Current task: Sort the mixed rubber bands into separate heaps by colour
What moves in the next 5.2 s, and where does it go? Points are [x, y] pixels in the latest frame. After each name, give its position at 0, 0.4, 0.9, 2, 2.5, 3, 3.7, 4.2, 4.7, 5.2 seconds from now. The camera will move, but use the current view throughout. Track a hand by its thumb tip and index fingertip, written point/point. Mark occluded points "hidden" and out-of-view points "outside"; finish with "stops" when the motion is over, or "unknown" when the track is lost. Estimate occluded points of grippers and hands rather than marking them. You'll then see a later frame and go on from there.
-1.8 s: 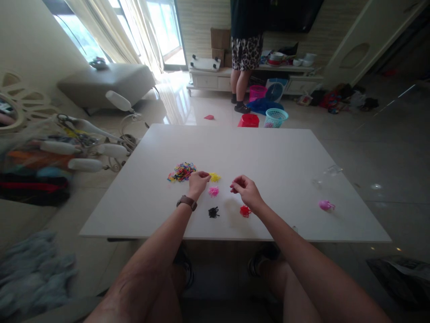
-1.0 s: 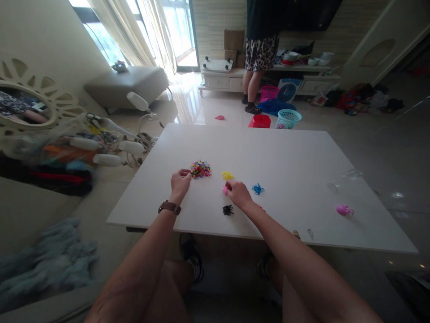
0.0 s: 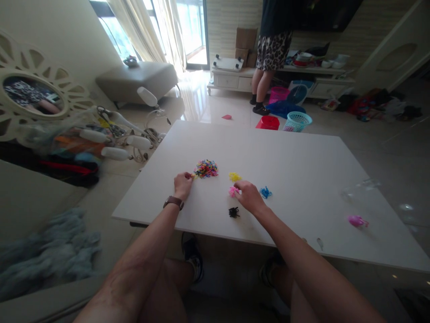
blue rubber band: hidden hidden [253, 182] [269, 187] [266, 187] hidden hidden hidden hidden hidden
red rubber band: hidden hidden hidden hidden [254, 188] [255, 189] [266, 204] [267, 210] stops
left hand: [193, 177]/[193, 177] [194, 172]/[193, 173] [233, 172]/[228, 168] [256, 179]/[253, 179] [258, 186]/[252, 186] [262, 189]/[254, 189] [246, 182]/[246, 181] [233, 177]/[231, 177] [229, 178]/[229, 179] [233, 175]/[234, 177]
right hand: [235, 190]/[234, 191] [242, 190]/[239, 189] [253, 183]/[253, 183] [269, 186]/[268, 188] [267, 187]/[264, 187] [257, 189]/[256, 189] [268, 204]/[265, 204] [271, 211]/[269, 213] [270, 212]/[268, 212] [270, 215]/[266, 214]

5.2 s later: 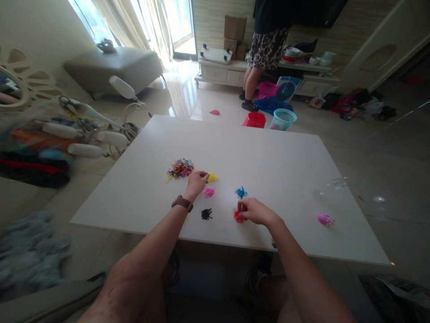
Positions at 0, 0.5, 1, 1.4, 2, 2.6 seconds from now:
left hand: [209, 176]/[210, 177] [193, 181]/[195, 183] [166, 189]/[170, 184] [166, 188]/[169, 187] [165, 185]/[166, 183] [181, 184]/[180, 183]
right hand: [243, 216]/[239, 215] [245, 215]/[242, 215] [238, 205]/[239, 207] stops

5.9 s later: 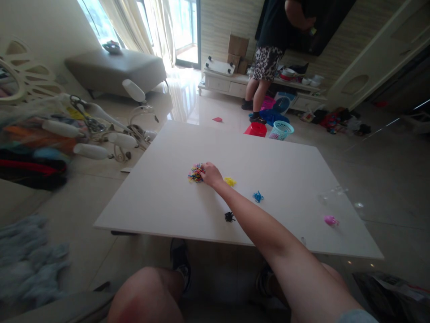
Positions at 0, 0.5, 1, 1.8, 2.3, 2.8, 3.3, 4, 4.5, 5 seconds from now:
small bunch of mixed rubber bands: hidden hidden [207, 164] [226, 190] [227, 186] [233, 188] [234, 189] [237, 190] [238, 193] [241, 194]
red rubber band: hidden hidden hidden hidden hidden hidden hidden [244, 186] [259, 207] [257, 212]
right hand: [202, 173]/[200, 171] [200, 173]/[197, 174] [206, 165]/[206, 165] [230, 192]/[226, 191] [233, 185]/[228, 184] [238, 191]/[236, 190] [242, 189]/[240, 190] [247, 185]/[244, 185] [262, 209]/[258, 207] [261, 212]/[256, 210]

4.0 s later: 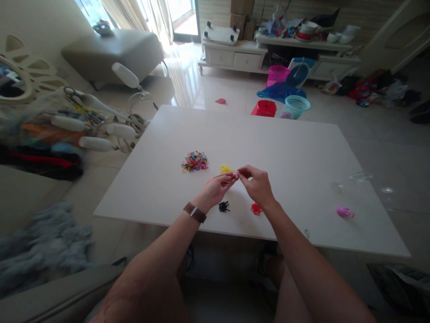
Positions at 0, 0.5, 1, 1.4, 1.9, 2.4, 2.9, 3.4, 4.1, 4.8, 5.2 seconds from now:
small bunch of mixed rubber bands: [229, 179] [230, 183] [234, 183] [237, 185] [236, 188] [231, 189] [226, 190] [236, 188] hidden hidden [238, 183]
red rubber band: [236, 175] [257, 197] [253, 202] hidden hidden hidden hidden hidden hidden hidden hidden
black rubber band: hidden hidden hidden hidden [244, 182] [225, 200] hidden hidden hidden hidden hidden
left hand: [232, 177]/[233, 174] [233, 177]/[233, 176] [237, 177]/[236, 178] [242, 180]/[242, 181] [244, 181]/[244, 182] [224, 201]/[221, 203] [234, 179]/[236, 186] [238, 181]/[243, 183] [244, 185]/[244, 185] [223, 164]/[223, 164] [237, 171]/[244, 174]
right hand: [238, 174]/[236, 174] [260, 199]/[255, 197] [258, 202]/[253, 200] [247, 184]/[245, 183] [248, 182]/[245, 184] [247, 184]/[247, 183] [247, 184]/[246, 186] [241, 192]/[238, 191] [246, 183]/[246, 185] [251, 182]/[250, 182] [248, 183]/[245, 182]

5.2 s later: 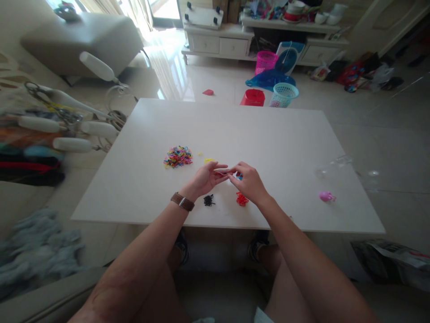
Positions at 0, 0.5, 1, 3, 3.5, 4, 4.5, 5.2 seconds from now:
small bunch of mixed rubber bands: [220, 176] [219, 179] [221, 180] hidden [211, 172] [220, 179] [224, 182] [225, 186]
red rubber band: hidden hidden [218, 196] [248, 182] [242, 192] hidden hidden hidden
left hand: [219, 164]/[226, 166] [224, 175]/[228, 172] [225, 175]/[226, 174] unknown
right hand: [230, 175]/[227, 175] [226, 178]/[225, 181] [228, 176]/[228, 178] [249, 183]/[248, 186] [246, 194]/[243, 195] [240, 178]/[239, 180] [236, 180]/[231, 180] [234, 183]/[227, 183]

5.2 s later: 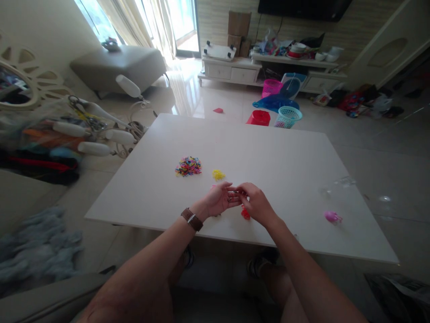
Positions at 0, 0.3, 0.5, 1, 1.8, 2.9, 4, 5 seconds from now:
small bunch of mixed rubber bands: [232, 196] [232, 199] [232, 199] [221, 190] [223, 190] hidden [215, 181] [225, 187]
red rubber band: hidden hidden [237, 197] [249, 196] [248, 204] hidden hidden hidden
black rubber band: hidden hidden hidden hidden hidden [242, 193] [219, 208] hidden
left hand: [233, 186]/[239, 190] [235, 189]/[238, 193] [236, 193]/[239, 194] [226, 189]/[231, 184] [228, 187]/[232, 183] [242, 194]/[241, 195] [216, 172]/[222, 171] [229, 185]/[233, 180]
right hand: [240, 194]/[235, 194] [237, 198]/[231, 199] [239, 197]/[237, 200] [252, 197]/[250, 199] [251, 206]/[249, 205] [246, 195]/[243, 196] [224, 208]/[221, 211] [234, 186]/[230, 186]

